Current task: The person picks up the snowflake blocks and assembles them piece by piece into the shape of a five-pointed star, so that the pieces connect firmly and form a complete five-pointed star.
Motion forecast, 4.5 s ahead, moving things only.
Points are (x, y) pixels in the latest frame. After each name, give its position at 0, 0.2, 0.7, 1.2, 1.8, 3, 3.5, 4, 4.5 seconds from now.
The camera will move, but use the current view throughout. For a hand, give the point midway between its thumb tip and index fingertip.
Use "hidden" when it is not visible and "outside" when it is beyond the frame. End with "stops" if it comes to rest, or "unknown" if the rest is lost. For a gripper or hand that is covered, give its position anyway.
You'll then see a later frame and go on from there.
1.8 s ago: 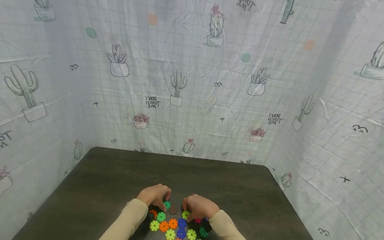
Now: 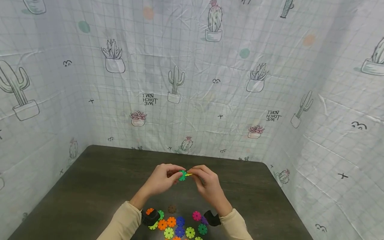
dark green snowflake block: (182, 176) (182, 176) (182, 181) (180, 180) (177, 166) (180, 165) (181, 167) (182, 169) (181, 170)
yellow-green snowflake block: (188, 175) (190, 174) (186, 180) (183, 178) (183, 162) (183, 159) (185, 161) (186, 163) (186, 165)
brown snowflake block: (172, 209) (172, 209) (172, 209) (172, 209) (172, 209) (180, 178) (188, 167) (188, 169) (187, 171)
left hand: (191, 172) (190, 174) (188, 178) (187, 177) (186, 163) (187, 162) (189, 164) (189, 166) (189, 168)
right hand: (196, 173) (197, 173) (196, 178) (192, 178) (178, 194) (184, 179) (197, 169) stops

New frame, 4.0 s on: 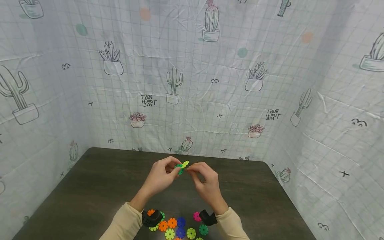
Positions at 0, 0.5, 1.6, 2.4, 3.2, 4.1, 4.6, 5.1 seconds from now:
dark green snowflake block: (181, 169) (180, 170) (180, 174) (160, 173) (141, 191) stops
yellow-green snowflake block: (185, 164) (185, 166) (184, 169) (165, 169) (147, 191) stops
brown snowflake block: (187, 169) (186, 172) (185, 174) (163, 175) (146, 197) hidden hidden hidden
orange snowflake block: (151, 213) (151, 213) (151, 213) (151, 213) (151, 213) (153, 214) (168, 179) (182, 174)
pink snowflake block: (197, 217) (197, 217) (197, 217) (197, 217) (197, 216) (197, 215) (191, 189) (191, 172)
left hand: (188, 166) (188, 169) (187, 172) (168, 171) (150, 189) (160, 213) (178, 182) (189, 172)
right hand: (195, 170) (195, 170) (192, 175) (197, 192) (203, 215) (203, 215) (198, 190) (201, 173)

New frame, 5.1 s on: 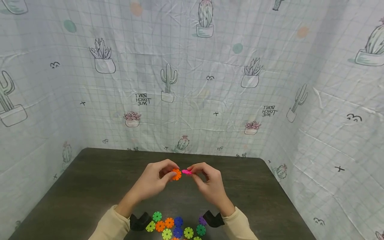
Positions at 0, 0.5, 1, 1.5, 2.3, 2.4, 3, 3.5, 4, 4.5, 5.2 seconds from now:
orange snowflake block: (176, 175) (179, 178) (178, 181) (179, 178) (171, 169) (170, 169) (171, 169) (170, 165) (172, 167) (173, 170) (169, 174)
pink snowflake block: (187, 172) (185, 175) (184, 178) (184, 175) (176, 165) (176, 164) (177, 163) (176, 159) (176, 160) (177, 163) (175, 168)
orange snowflake block: (169, 223) (169, 223) (169, 223) (169, 223) (169, 223) (169, 223) (169, 219) (177, 168) (180, 166) (180, 169) (178, 174)
left hand: (185, 171) (187, 174) (187, 176) (189, 174) (178, 166) (179, 166) (180, 166) (179, 163) (180, 164) (181, 167) (177, 170)
right hand: (197, 172) (194, 174) (192, 176) (193, 174) (179, 198) (176, 214) (175, 219) (184, 170) (188, 167) (187, 169) (186, 173)

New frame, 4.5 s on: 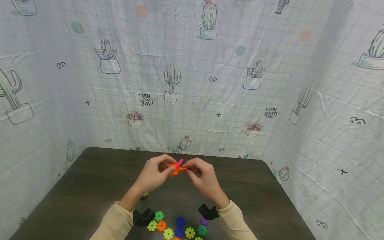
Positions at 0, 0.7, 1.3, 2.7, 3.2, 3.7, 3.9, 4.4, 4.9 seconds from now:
orange snowflake block: (175, 170) (172, 174) (174, 176) hidden (149, 187) (149, 187) hidden hidden hidden
pink snowflake block: (180, 163) (178, 168) (179, 169) (155, 181) (154, 181) (154, 181) (154, 181) hidden hidden
orange snowflake block: (182, 169) (180, 174) (180, 176) (156, 186) (155, 186) (155, 186) hidden hidden hidden
light green snowflake block: (159, 216) (159, 216) (159, 216) (159, 216) (159, 216) (160, 209) (164, 194) (178, 169) (180, 172)
blue snowflake block: (181, 221) (181, 221) (181, 221) (181, 222) (181, 222) (181, 221) (179, 216) (190, 167) (189, 171)
left hand: (184, 167) (180, 169) (182, 172) (162, 180) (170, 215) (171, 208) (176, 195) (185, 166) (189, 169)
right hand: (189, 169) (188, 173) (187, 175) (188, 221) (188, 221) (189, 220) (188, 213) (198, 167) (196, 170)

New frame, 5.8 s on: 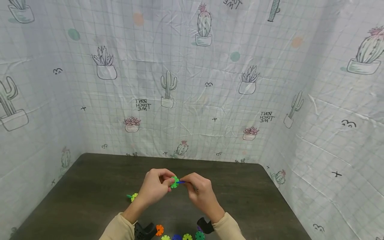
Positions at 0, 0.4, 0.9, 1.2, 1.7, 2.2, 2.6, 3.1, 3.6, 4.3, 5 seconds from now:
light green snowflake block: (175, 182) (176, 180) (174, 179) (173, 178) (173, 178) (174, 178) (175, 178) (175, 177) (175, 179) (174, 184) (157, 191)
blue snowflake block: (181, 183) (182, 180) (181, 178) (180, 177) (180, 176) (181, 177) (182, 174) (181, 172) (182, 173) (178, 180) (162, 187)
purple snowflake block: (200, 229) (200, 229) (200, 229) (200, 229) (198, 226) (198, 225) (191, 195) (185, 179) (183, 180) (180, 185) (160, 193)
left hand: (182, 179) (183, 177) (183, 176) (182, 176) (181, 175) (182, 177) (183, 175) (182, 174) (183, 178) (182, 181) (165, 188)
right hand: (189, 181) (189, 179) (195, 195) (204, 224) (205, 225) (206, 226) (198, 197) (191, 179) (190, 180) (188, 185) (187, 197)

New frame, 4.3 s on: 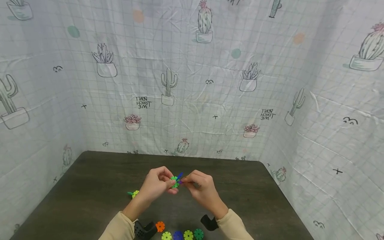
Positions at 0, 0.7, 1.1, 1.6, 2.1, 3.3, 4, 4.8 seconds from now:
light green snowflake block: (175, 182) (158, 188) (151, 192) (147, 193) (142, 195) hidden hidden hidden
blue snowflake block: (179, 177) (163, 184) (155, 190) (151, 191) (147, 191) hidden hidden hidden
purple snowflake block: (181, 183) (161, 190) (156, 194) (152, 195) (148, 196) hidden hidden hidden
yellow-green snowflake block: (148, 232) (148, 232) (148, 232) (148, 232) (150, 229) (183, 174) (184, 178) (177, 182)
dark green snowflake block: (199, 234) (199, 234) (199, 234) (199, 234) (199, 231) (191, 173) (190, 175) (182, 182)
left hand: (183, 179) (166, 185) (159, 188) (162, 200) (159, 228) (189, 172) (190, 176) (185, 180)
right hand: (189, 182) (188, 195) (190, 200) (196, 213) (203, 231) (200, 173) (199, 174) (193, 182)

